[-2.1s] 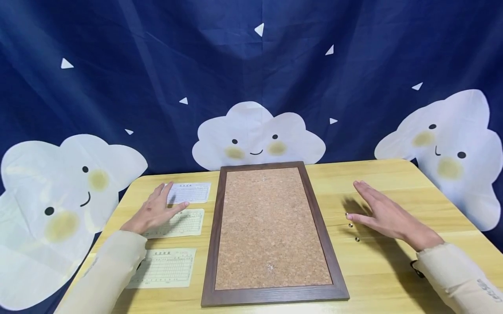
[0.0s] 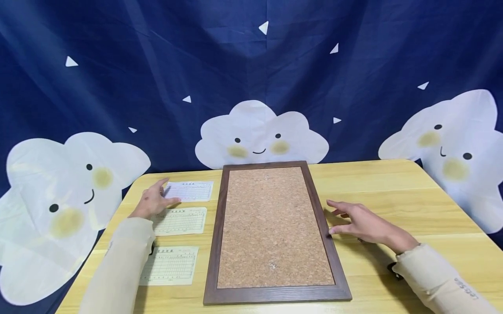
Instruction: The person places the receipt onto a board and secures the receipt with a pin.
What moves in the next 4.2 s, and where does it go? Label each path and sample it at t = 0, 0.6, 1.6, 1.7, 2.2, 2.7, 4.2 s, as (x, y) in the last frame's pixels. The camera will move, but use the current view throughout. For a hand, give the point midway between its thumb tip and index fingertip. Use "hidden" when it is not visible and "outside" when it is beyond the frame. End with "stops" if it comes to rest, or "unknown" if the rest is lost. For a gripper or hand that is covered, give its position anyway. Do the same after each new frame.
white paper receipt: (189, 191) (189, 191) (190, 192) (190, 191) (188, 190) (188, 189) (190, 178)
left hand: (171, 189) (165, 194) (166, 194) (166, 194) (163, 190) (164, 186) (165, 177)

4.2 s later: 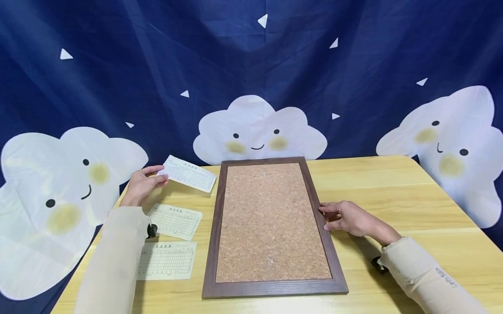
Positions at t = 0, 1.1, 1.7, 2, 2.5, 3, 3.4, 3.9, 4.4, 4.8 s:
white paper receipt: (188, 174) (197, 169) (202, 170) (203, 170) (206, 168) (211, 167) (212, 167) (215, 166) (217, 165) (221, 166)
left hand: (163, 173) (172, 169) (177, 170) (179, 170) (182, 169) (186, 168) (187, 168) (190, 168) (192, 166) (196, 167)
right hand: (321, 219) (306, 200) (294, 192) (290, 189) (285, 185) (279, 182) (275, 179) (271, 178) (265, 176) (264, 176)

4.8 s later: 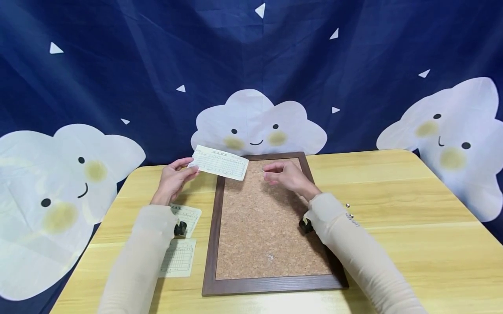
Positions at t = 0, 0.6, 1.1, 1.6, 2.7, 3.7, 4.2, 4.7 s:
white paper receipt: (219, 162) (225, 163) (228, 163) (231, 164) (246, 163) (259, 161) (260, 163) (260, 166)
left hand: (194, 164) (199, 165) (201, 166) (207, 167) (222, 167) (234, 165) (236, 167) (238, 169)
right hand: (263, 173) (256, 172) (249, 171) (253, 169) (271, 163) (282, 161) stops

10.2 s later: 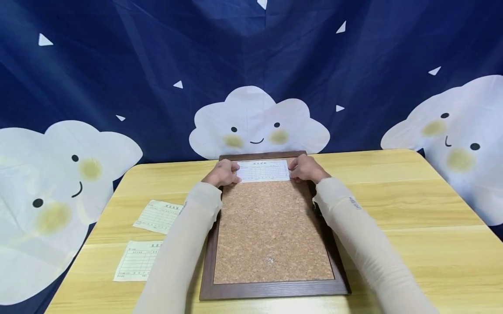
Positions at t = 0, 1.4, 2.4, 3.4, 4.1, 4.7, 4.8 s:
right hand: (290, 173) (308, 171) (328, 178) (342, 195) (348, 204) stops

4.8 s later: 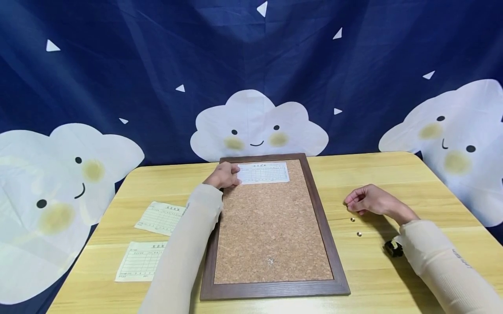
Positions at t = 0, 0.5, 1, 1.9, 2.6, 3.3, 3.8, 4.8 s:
small metal thumbtack: (348, 208) (345, 200) (340, 191) (330, 184) (326, 181) (319, 177) (314, 172) (304, 167)
right hand: (346, 208) (345, 202) (341, 193) (331, 187) (326, 180) (320, 176) (313, 171) (305, 166)

